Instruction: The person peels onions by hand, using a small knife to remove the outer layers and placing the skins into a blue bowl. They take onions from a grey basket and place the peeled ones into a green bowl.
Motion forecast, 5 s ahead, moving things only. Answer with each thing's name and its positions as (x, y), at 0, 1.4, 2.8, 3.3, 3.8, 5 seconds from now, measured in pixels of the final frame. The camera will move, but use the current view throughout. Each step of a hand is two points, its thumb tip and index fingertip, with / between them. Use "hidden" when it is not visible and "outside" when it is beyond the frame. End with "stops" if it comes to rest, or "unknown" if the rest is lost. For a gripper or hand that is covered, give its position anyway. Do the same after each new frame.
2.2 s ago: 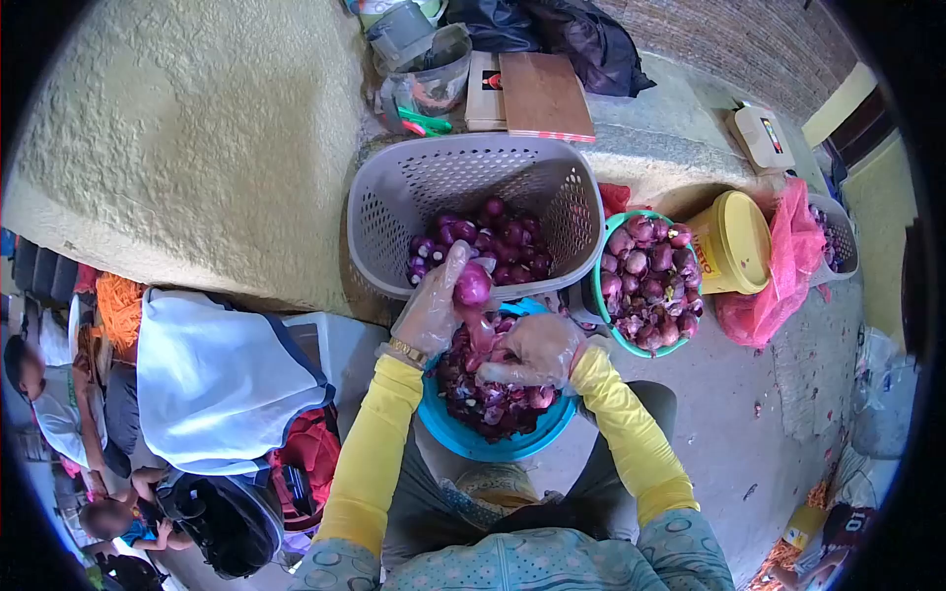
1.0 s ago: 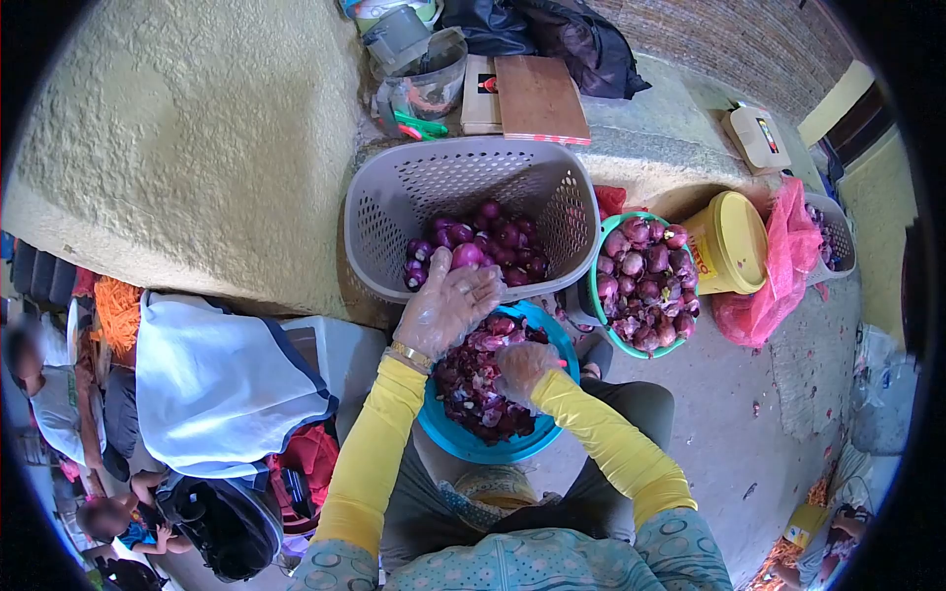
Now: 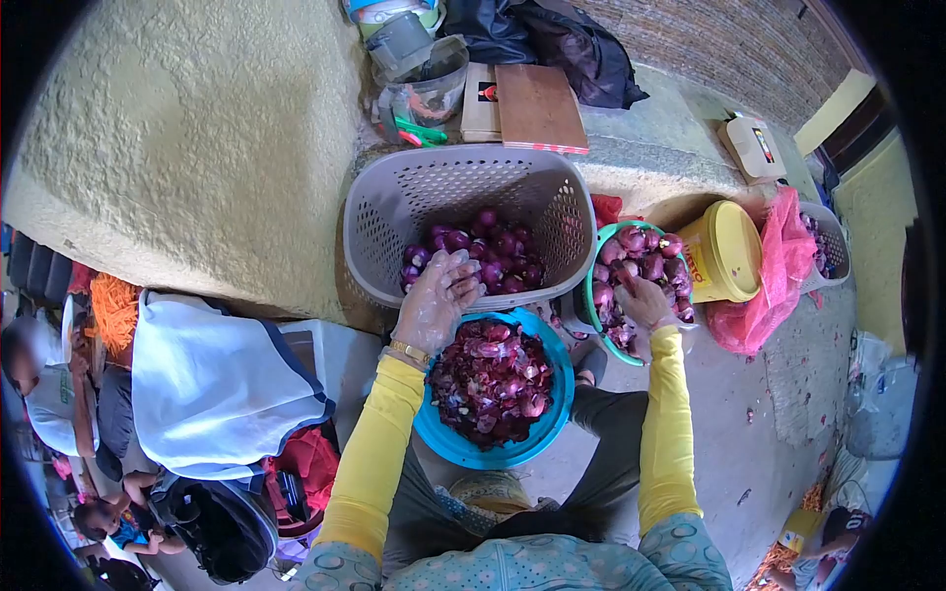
red onion with dry skin: hidden (551, 300) (482, 326) (475, 314) (470, 309) (464, 302)
pink utility knife: hidden (583, 312) (562, 333) (544, 335) (522, 319) (512, 326)
left hand: (440, 253)/(463, 256) (534, 316)/(535, 277) (498, 333)/(491, 304) (496, 318)/(477, 291) (492, 329)/(466, 286) (489, 320)/(459, 276)
right hand: (617, 292)/(619, 286) (565, 287)/(550, 289) (559, 316)/(541, 295) (533, 325)/(520, 299) (525, 324)/(516, 294) (510, 324)/(490, 303)

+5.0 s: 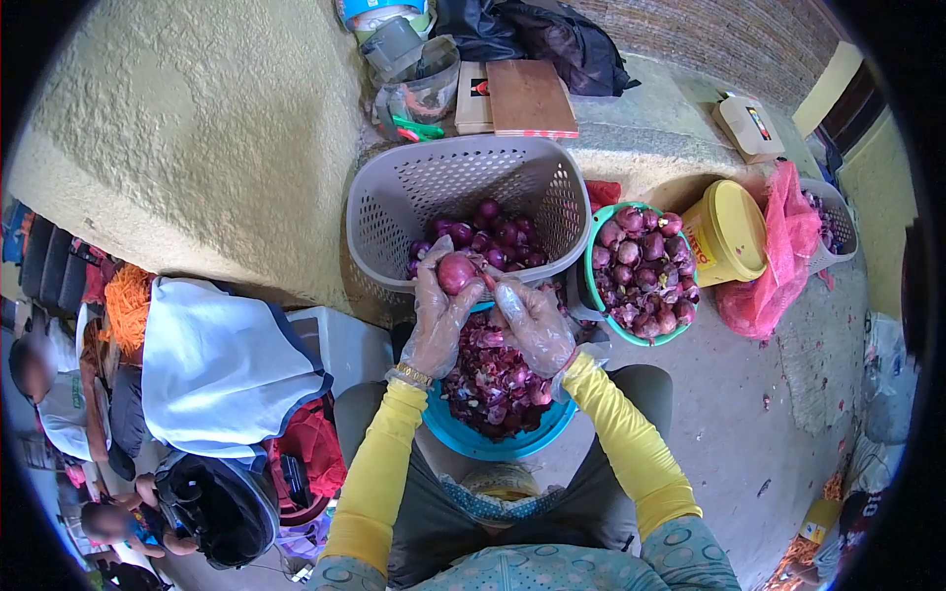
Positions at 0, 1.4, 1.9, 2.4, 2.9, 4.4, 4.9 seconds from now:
red onion with dry skin: (455, 273) (463, 279) (458, 283) (453, 274) (470, 282) (484, 323) (475, 307)
pink utility knife: (503, 294) (500, 289) (499, 289) (508, 291) (527, 278) (519, 316) (506, 315)
left hand: (480, 288)/(450, 250) (480, 296)/(451, 251) (467, 290)/(458, 260) (464, 278)/(450, 247) (460, 279)/(472, 250) (476, 291)/(495, 303) (446, 281)/(479, 280)
right hand: (499, 290)/(481, 274) (499, 297)/(485, 270) (496, 302)/(481, 269) (504, 299)/(493, 273) (511, 285)/(503, 269) (482, 343)/(512, 312) (472, 328)/(497, 308)

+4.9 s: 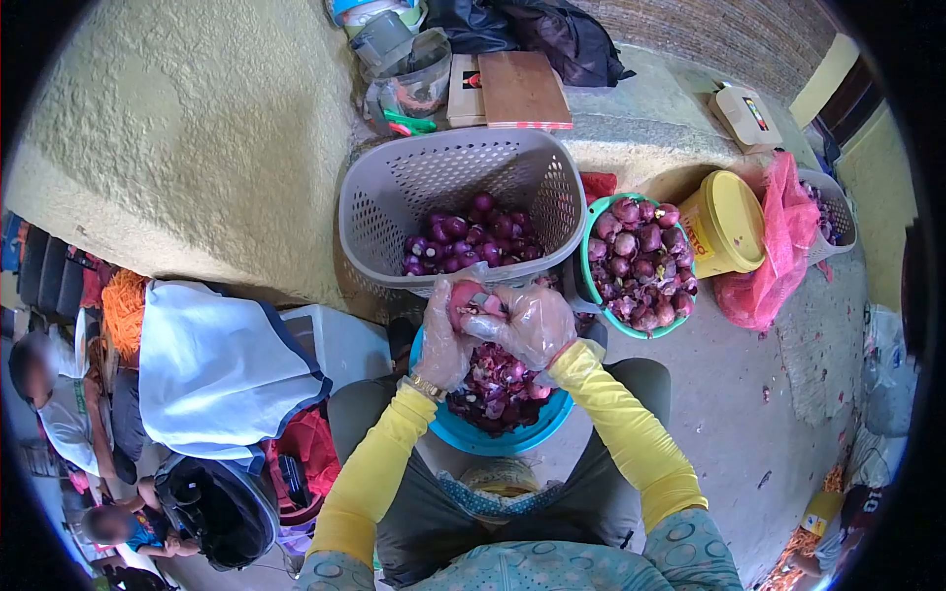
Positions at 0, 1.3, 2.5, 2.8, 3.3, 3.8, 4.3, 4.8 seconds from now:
red onion with dry skin: (469, 303) (465, 310) (463, 312) (450, 312) (463, 311) (447, 312) (464, 307) (449, 305)
pink utility knife: (500, 310) (500, 310) (495, 316) (484, 316) (499, 310) (478, 315) (493, 310) (486, 311)
left hand: (438, 277)/(473, 275) (432, 265)/(474, 279) (446, 278)/(467, 287) (432, 285)/(452, 286) (451, 276)/(473, 282) (417, 287)/(436, 282) (428, 272)/(462, 274) (426, 289)/(437, 278)
right hand: (465, 325)/(491, 304) (472, 320)/(489, 315) (457, 335)/(491, 313) (451, 325)/(481, 317) (465, 328)/(476, 287) (449, 318)/(466, 319) (461, 319)/(465, 281) (456, 310)/(457, 320)

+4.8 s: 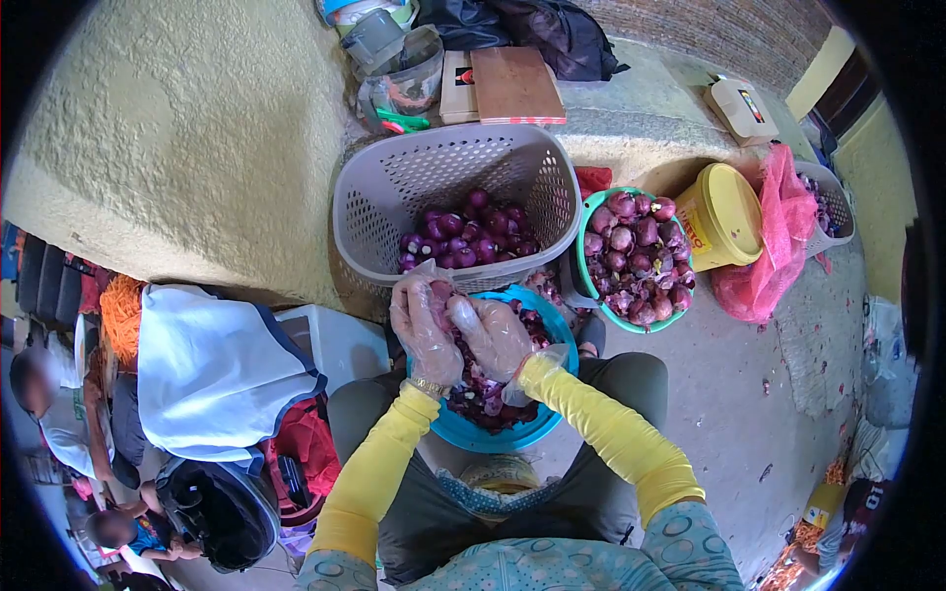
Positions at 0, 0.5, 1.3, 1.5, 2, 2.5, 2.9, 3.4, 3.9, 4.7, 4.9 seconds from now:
red onion with dry skin: (443, 303) (445, 306) (411, 293) (414, 293) (426, 290) (427, 277) (419, 276) (415, 283) (413, 274) (413, 261) (415, 264)
pink utility knife: (481, 308) (474, 310) (492, 314) (500, 329) (501, 312) (502, 295) (498, 274) (497, 275) (512, 255) (496, 237) (495, 235)
left hand: (420, 287)/(431, 276) (420, 281)/(440, 274) (378, 267)/(403, 268) (382, 265)/(411, 264) (403, 263)/(421, 258) (406, 262)/(415, 253) (394, 258)/(407, 255) (384, 258)/(412, 249) (382, 260)/(411, 252) (380, 239)/(418, 232) (386, 241)/(421, 235)
right hand: (451, 308)/(452, 318) (448, 313)/(464, 313) (460, 326)/(494, 332) (476, 345)/(512, 346) (517, 353)/(515, 343) (497, 305)/(483, 282) (497, 274)/(486, 253) (493, 270)/(484, 259) (516, 243)/(495, 243) (503, 255)/(489, 238) (505, 254)/(491, 248)

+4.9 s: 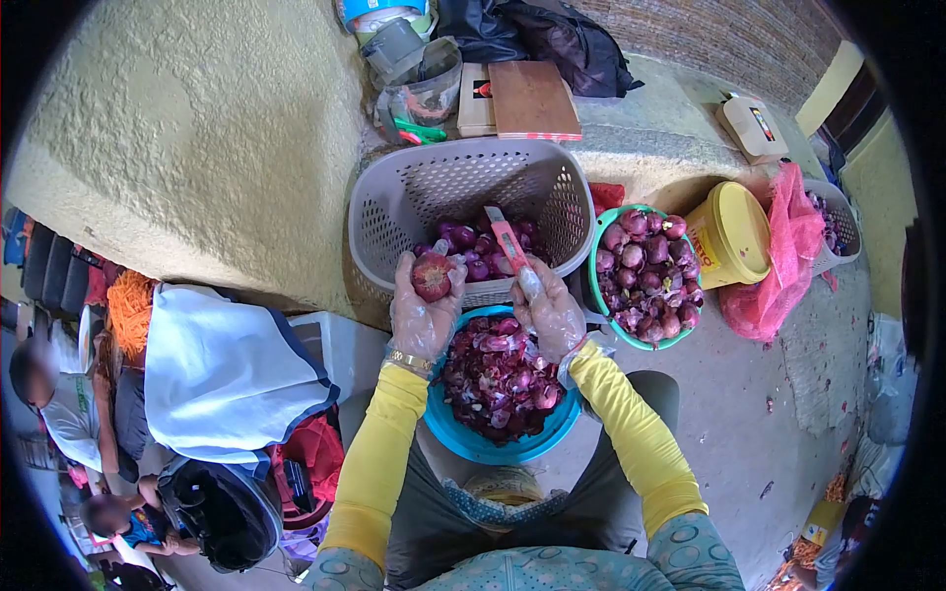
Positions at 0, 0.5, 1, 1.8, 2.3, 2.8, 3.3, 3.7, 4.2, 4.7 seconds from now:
red onion with dry skin: (432, 276) (434, 277) (437, 275) (470, 291) (476, 297) (462, 290) (483, 302) (484, 308) (483, 311) (477, 311)
pink utility knife: (511, 251) (511, 258) (522, 277) (519, 289) (519, 287) (515, 270) (519, 297) (515, 305) stops
left hand: (403, 252)/(438, 248) (401, 253)/(432, 245) (401, 253)/(431, 246) (446, 256)/(481, 264) (460, 259)/(491, 266) (438, 254)/(461, 257) (466, 265)/(501, 275) (470, 271)/(501, 283) (469, 277)/(496, 289) (466, 272)/(483, 281)
right hand: (522, 270)/(507, 264) (537, 255)/(505, 262) (532, 259)/(508, 266) (486, 317)/(499, 294) (490, 309)/(518, 291) (510, 278)/(505, 277) (484, 336)/(517, 299) (479, 342)/(511, 304) (479, 337)/(515, 310) (480, 337)/(494, 301)

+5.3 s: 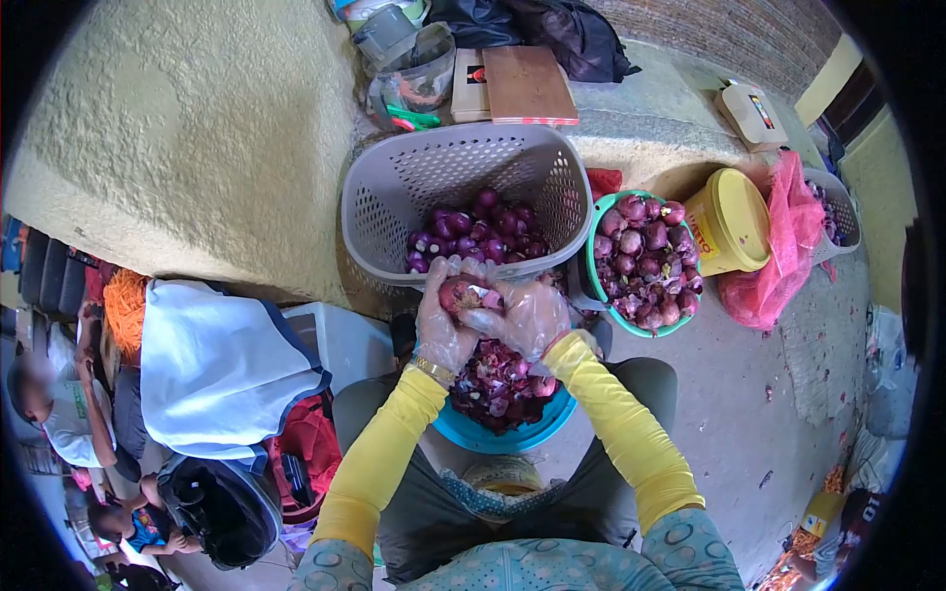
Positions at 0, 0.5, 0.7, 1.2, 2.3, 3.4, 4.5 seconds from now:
left hand: (435, 259)/(451, 266) (440, 258)/(460, 275) (415, 263)/(446, 276) (452, 259)/(473, 265) (435, 260)/(447, 265) (463, 264)/(466, 267) (427, 260)/(445, 270)
right hand: (466, 320)/(486, 285) (466, 330)/(483, 295) (458, 323)/(479, 303) (468, 322)/(491, 293) (456, 316)/(483, 305) (466, 324)/(483, 292) (454, 318)/(483, 322)

